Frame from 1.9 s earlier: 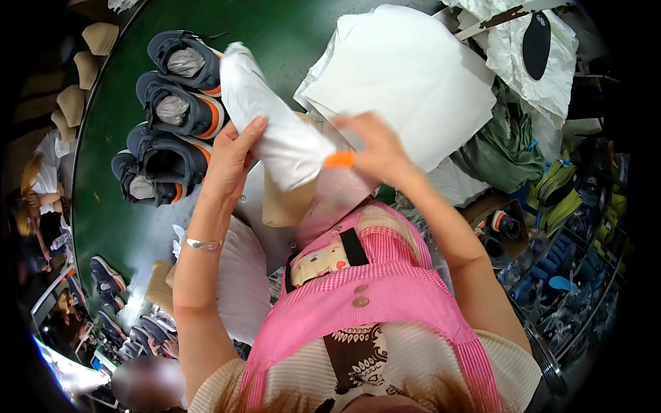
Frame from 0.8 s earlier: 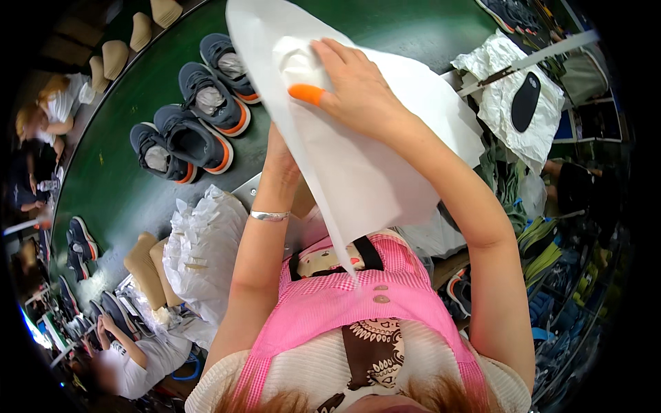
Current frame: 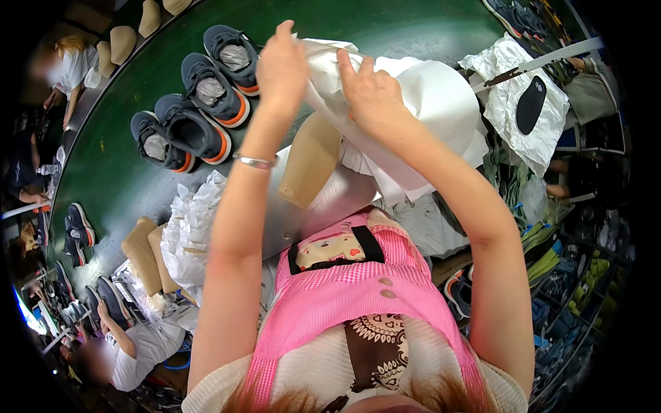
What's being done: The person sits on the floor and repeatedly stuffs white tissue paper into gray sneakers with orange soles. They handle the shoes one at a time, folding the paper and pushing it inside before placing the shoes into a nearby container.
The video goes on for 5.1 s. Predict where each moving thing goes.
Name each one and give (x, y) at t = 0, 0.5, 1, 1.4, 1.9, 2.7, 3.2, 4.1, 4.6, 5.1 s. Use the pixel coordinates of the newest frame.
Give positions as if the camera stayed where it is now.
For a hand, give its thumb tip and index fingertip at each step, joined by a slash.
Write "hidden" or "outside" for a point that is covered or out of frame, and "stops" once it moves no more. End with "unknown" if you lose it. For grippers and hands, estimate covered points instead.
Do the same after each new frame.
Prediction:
white tissue paper sheet: (356, 114) (343, 75) (360, 170) (357, 162) (360, 157) (291, 106) (322, 159) (333, 146) (330, 160) (306, 124)
left hand: (303, 41)/(289, 20) (357, 75)/(334, 68) (325, 96)/(339, 103) (302, 110)/(344, 110) (295, 108)/(323, 91) (265, 81)/(268, 72) (277, 138)/(301, 127) (266, 136)/(289, 115) (277, 174)/(300, 136) (266, 135)/(272, 114)
right hand: (364, 101)/(350, 54) (364, 98)/(382, 52) (353, 100)/(355, 79) (393, 98)/(353, 111) (400, 103)/(392, 86) (352, 114)/(352, 74) (340, 136)/(340, 129) (367, 118)/(364, 120) (366, 124)/(368, 123) (402, 127)/(386, 102)

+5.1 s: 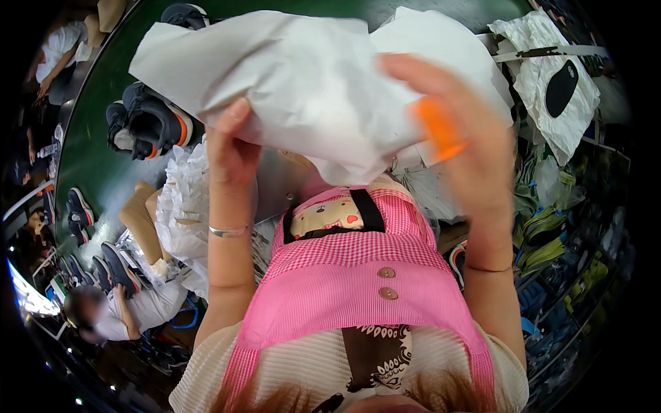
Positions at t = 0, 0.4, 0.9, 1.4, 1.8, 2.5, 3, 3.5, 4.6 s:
white tissue paper sheet: (289, 88) (310, 157) (292, 100) (310, 58) (291, 39) (285, 45) (312, 45) (268, 7) (392, 2)
gray sneaker with orange heel: (160, 120) (160, 120) (160, 120) (160, 120) (160, 120) (160, 120) (160, 120) (160, 120) (197, 29)
gray sneaker with orange heel: (126, 133) (126, 133) (126, 133) (126, 133) (126, 133) (126, 133) (126, 133) (126, 133) (151, 52)
left hand: (235, 107)/(247, 77) (255, 160)/(277, 127) (217, 72)/(243, 46) (226, 30)/(260, 20) (215, 36)/(244, 19) (305, 74)/(295, 38) (254, 39)/(301, 18) (243, 17)/(269, 31) (131, 23)/(123, 36)
right hand: (416, 103)/(395, 64) (358, 126)/(323, 146) (349, 141)/(376, 63) (370, 73)/(395, 41) (374, 67)/(375, 35) (417, 65)/(360, 63) (364, 69)/(349, 54) (298, 40)/(317, 15) (451, 27)/(435, 26)

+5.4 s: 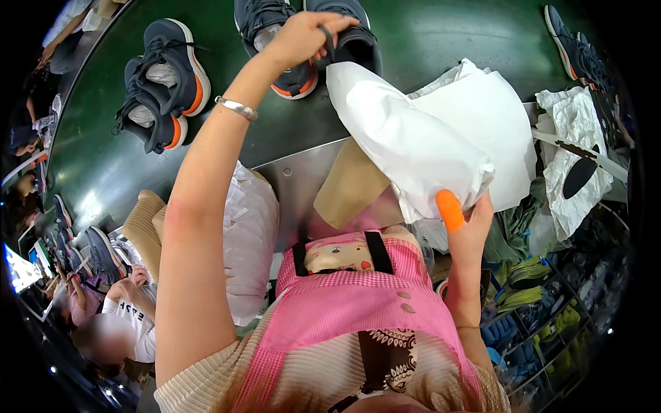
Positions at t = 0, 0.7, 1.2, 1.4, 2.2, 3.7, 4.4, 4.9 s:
white tissue paper sheet: (411, 142) (370, 114) (347, 99) (353, 97) (349, 68) (309, 43) (305, 51) (300, 43)
gray sneaker with orange heel: (349, 36) (336, 29) (331, 36) (332, 40) (332, 53) (308, 45) (293, 30) (293, 25)
gray sneaker with orange heel: (275, 43) (248, 45) stops
left hand: (346, 29)/(354, 19) (357, 42)/(347, 40) (321, 40)/(331, 14) (316, 46)/(333, 21) (320, 41)/(333, 25) (299, 55)/(272, 30) (289, 42)/(295, 44) (281, 33)/(284, 31)
right hand: (436, 191)/(455, 162) (380, 147)/(415, 117) (369, 133)/(397, 87) (375, 143)/(401, 111) (351, 84)/(379, 69) (313, 53)/(328, 29) (322, 71)/(329, 47) (314, 62)/(319, 46)

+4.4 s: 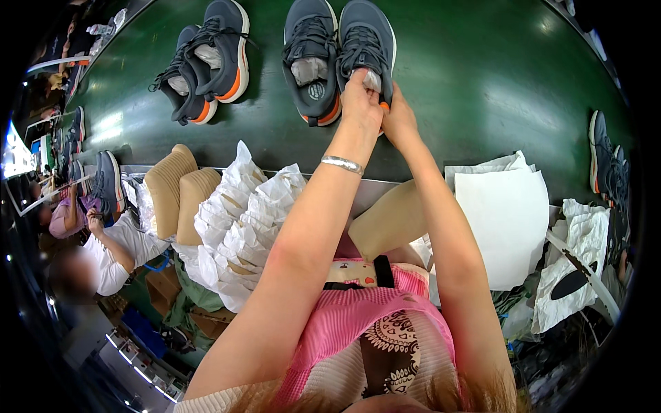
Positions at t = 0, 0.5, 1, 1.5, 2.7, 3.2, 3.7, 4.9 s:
pair of gray sneakers: hidden hidden hidden hidden (434, 372) (428, 354) (437, 342) (435, 331)
left hand: (360, 65)/(364, 67) (355, 53)/(358, 51) (383, 82)/(380, 68) (355, 64)/(371, 45) (444, 341)/(445, 347) (434, 330)/(435, 335) (448, 333)/(451, 340) (447, 344)/(449, 350)
right hand: (380, 106)/(395, 84) (376, 95)/(385, 80) (384, 95)/(400, 81) (354, 71)/(374, 52) (388, 330)/(388, 328) (372, 341)/(373, 341) (374, 340)/(376, 343) (405, 330)/(404, 330)

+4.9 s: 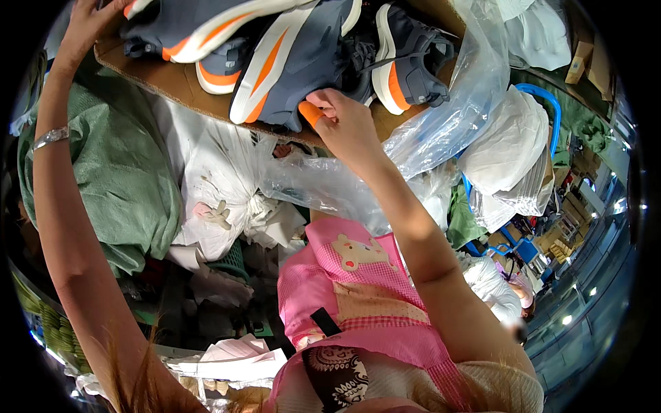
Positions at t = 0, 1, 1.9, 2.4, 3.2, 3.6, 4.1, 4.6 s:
pair of gray sneakers: (196, 23) (195, 75) (189, 88) (244, 335) outside outside (308, 380) (312, 378)
pair of gray sneakers: (294, 62) (313, 66) (348, 84) (382, 28) outside outside (269, 387) (283, 398)
left hand: outside (165, 90)/(154, 54) (198, 147)/(198, 115) (264, 338)/(253, 322) outside outside (308, 373)/(303, 373) (315, 375)/(315, 371)
right hand: (315, 115)/(319, 107) (327, 101)/(342, 97) (352, 133)/(368, 111) (399, 76)/(402, 62) outside outside (265, 376)/(262, 379) (295, 382)/(297, 382)

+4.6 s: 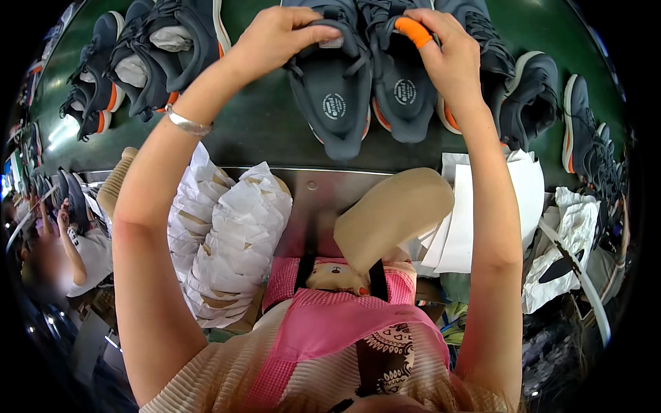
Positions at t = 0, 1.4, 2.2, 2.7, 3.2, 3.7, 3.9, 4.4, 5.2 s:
pair of gray sneakers: (362, 72) (383, 103) (394, 91) stops
stack of paper-covered shoe inserts: hidden hidden hidden hidden hidden (298, 333) (298, 333) (297, 333) (429, 343)
left hand: (330, 34)/(321, 34) (341, 54)/(329, 53) (170, 313)/(135, 271) (324, 291)/(293, 257) (405, 195)/(394, 168) (446, 148)/(449, 107) (479, 300)/(500, 293) (407, 334)/(408, 332) (463, 357)/(466, 331)
right hand: (421, 34)/(408, 15) (480, 126)/(485, 99) (417, 185)/(423, 158) (407, 179)/(401, 159) (456, 320)/(464, 318) (307, 349)/(305, 349) (280, 339)/(275, 335) (294, 337)/(286, 327) (425, 350)/(430, 334)

